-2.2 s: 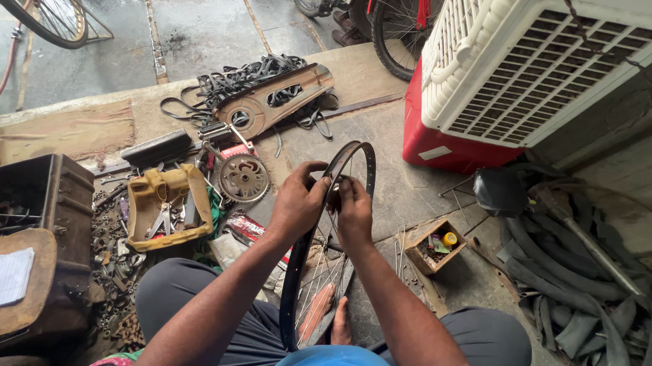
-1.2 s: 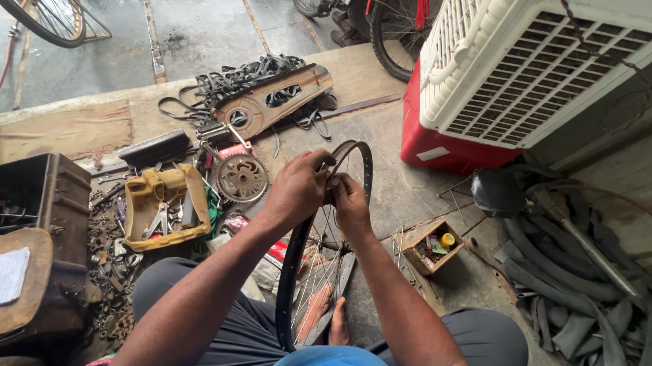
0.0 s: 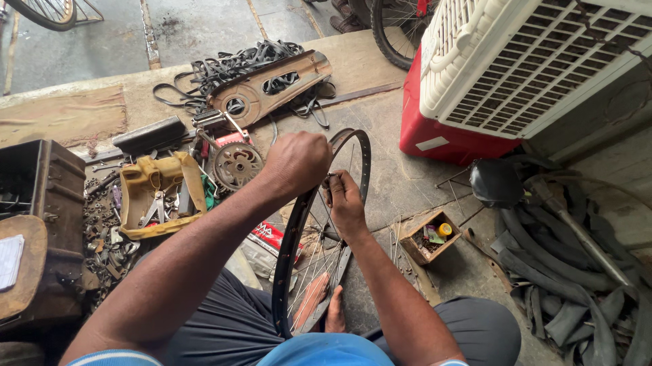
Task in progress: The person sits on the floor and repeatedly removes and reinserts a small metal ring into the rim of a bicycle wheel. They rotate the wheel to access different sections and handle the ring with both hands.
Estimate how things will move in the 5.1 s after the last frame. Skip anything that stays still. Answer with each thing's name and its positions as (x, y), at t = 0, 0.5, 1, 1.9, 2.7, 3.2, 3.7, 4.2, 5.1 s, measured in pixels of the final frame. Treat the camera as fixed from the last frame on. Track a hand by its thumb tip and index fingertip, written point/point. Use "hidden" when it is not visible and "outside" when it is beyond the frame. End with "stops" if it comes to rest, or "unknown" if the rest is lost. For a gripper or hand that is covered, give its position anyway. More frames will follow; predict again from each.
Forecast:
small metal ring (spoke key): (328, 180) (353, 164) (413, 224) (455, 238) (324, 180) (301, 188) (302, 190) (303, 185) hidden
left hand: (324, 145)/(314, 162) (347, 170)/(343, 156) (318, 148)/(322, 146) (302, 149)/(310, 156) (290, 218)/(289, 178) (287, 215)/(289, 176) (294, 215)/(292, 178) (292, 216)/(290, 176) (304, 182)/(309, 173)
right hand: (332, 177)/(325, 183) (358, 164)/(351, 166) (411, 214)/(412, 221) (458, 232)/(453, 237) (329, 175)/(324, 176) (295, 195)/(304, 175) (294, 197)/(308, 182) (306, 188)/(302, 183) (318, 174)/(320, 173)

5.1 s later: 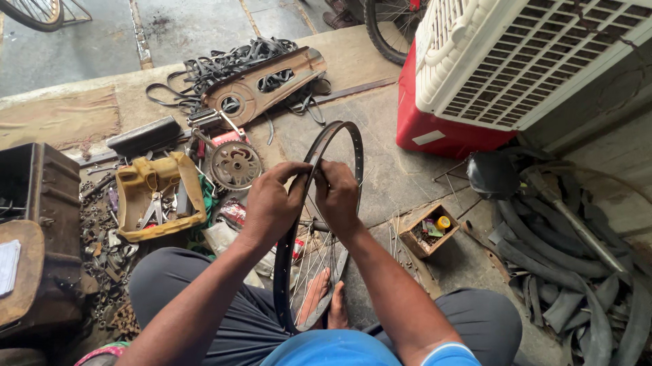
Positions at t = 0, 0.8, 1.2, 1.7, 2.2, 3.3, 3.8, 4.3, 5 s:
black spoked bicycle wheel: (318, 226) (319, 228) (328, 215) (348, 206) (343, 207) (318, 220) stops
small metal ring (spoke key): hidden (345, 172) (383, 224) (446, 212) (382, 172) (321, 168) (323, 169) (317, 210) (330, 178)
left hand: (304, 177)/(309, 169) (319, 177)/(312, 164) (307, 247)/(284, 187) (336, 189)/(337, 138) (336, 170)/(342, 123) (291, 160)/(296, 145) (288, 159)/(296, 161) (280, 160)/(289, 165) (285, 164)/(287, 145)
right hand: (317, 170)/(319, 169) (346, 175)/(337, 174) (386, 222)/(392, 221) (446, 212)/(441, 215) (386, 174)/(380, 176) (322, 163)/(315, 170) (323, 165)/(317, 170) (319, 207)/(312, 210) (321, 189)/(329, 178)

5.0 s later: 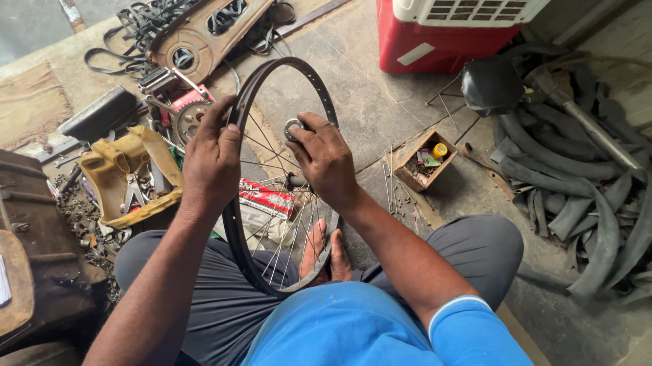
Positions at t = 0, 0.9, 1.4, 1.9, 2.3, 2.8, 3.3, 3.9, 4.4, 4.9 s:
small metal ring (spoke key): (293, 129) (261, 121) (254, 123) (266, 123) (264, 130) (262, 139) (260, 149) (253, 137) (253, 135) (259, 139)
left hand: (231, 124)/(231, 100) (245, 133)/(245, 106) (245, 130)/(243, 106) (255, 130)/(248, 108) (253, 133)/(240, 104) (258, 129)/(246, 105) (226, 125)/(229, 113) (236, 127)/(241, 116) (238, 126)/(241, 118) (242, 121)/(241, 123)
right hand: (286, 145)/(291, 130) (255, 130)/(265, 122) (254, 125)/(261, 118) (272, 111)/(261, 115) (273, 103)/(254, 118) (285, 101)/(273, 111) (263, 151)/(260, 140) (244, 149)/(254, 143) (254, 127)/(248, 140) (256, 154)/(264, 128)

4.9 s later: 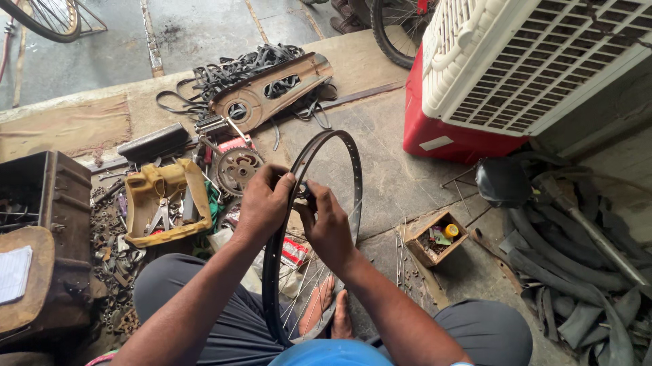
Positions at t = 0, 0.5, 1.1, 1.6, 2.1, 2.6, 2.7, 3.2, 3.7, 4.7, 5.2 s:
left hand: (291, 173)/(288, 174) (295, 175)/(295, 166) (293, 177)/(287, 161) (290, 178)/(286, 178) (293, 186)/(288, 176) (295, 187)/(291, 179) (295, 187)/(291, 180) (294, 187)/(292, 167) (300, 176)/(294, 176) (298, 165)/(289, 166) (298, 176)/(292, 174)
right hand: (297, 202)/(309, 181) (305, 186)/(307, 183) (304, 195)/(303, 190) (299, 198)/(304, 185) (304, 200)/(308, 185) (305, 198)/(306, 184) (314, 186)/(306, 186) (302, 202)/(304, 190) (314, 199)/(310, 196) stops

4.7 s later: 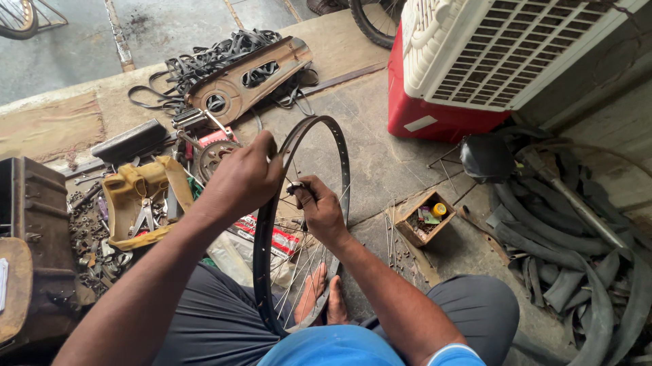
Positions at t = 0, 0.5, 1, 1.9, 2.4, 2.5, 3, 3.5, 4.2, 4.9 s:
black spoked bicycle wheel: (303, 226) (303, 226) (302, 225) (300, 225) (301, 226) (301, 227) (301, 227) (301, 227) (298, 225) (297, 211)
small metal ring (spoke key): (295, 187) (294, 189) (292, 189) (291, 189) (292, 188) (293, 189) (295, 184) (294, 183) (339, 183) (448, 212)
left hand: (277, 155)/(268, 157) (279, 166)/(272, 164) (278, 160)/(268, 170) (272, 166)/(267, 164) (282, 162)/(270, 158) (285, 154)/(269, 172) (274, 170)/(267, 168) (276, 166)/(272, 166) (261, 142)/(262, 128) (268, 133)/(261, 132)
right hand: (295, 189)/(292, 188) (295, 189)/(293, 190) (293, 189)/(290, 189) (290, 189)/(286, 189) (291, 189)/(289, 187) (292, 190)/(288, 188) (296, 181)/(290, 185) (296, 181)/(290, 186) (344, 184)/(340, 187) (450, 206)/(445, 209)

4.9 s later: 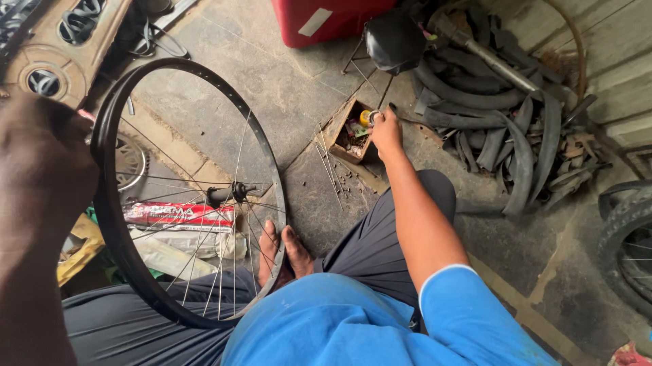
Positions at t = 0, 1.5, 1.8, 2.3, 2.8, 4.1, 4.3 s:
black spoked bicycle wheel: (194, 195) (231, 184) (237, 198) (217, 196) (239, 173) (221, 195) (220, 195)
small metal ring (spoke key): (374, 118) (255, 121) (272, 132) (231, 139) (251, 134) (187, 202) (178, 205)
left hand: (83, 119)/(72, 120) (204, 190)/(158, 113) (203, 150)/(180, 78) (169, 174)/(141, 100) (218, 189)/(197, 116) (153, 212)/(142, 192) (153, 211)/(145, 190)
right hand: (374, 111)/(371, 115) (254, 118)/(247, 119) (274, 127)/(268, 124) (225, 159)/(229, 140) (245, 153)/(249, 132) (188, 220)/(192, 201) (177, 222)/(180, 206)

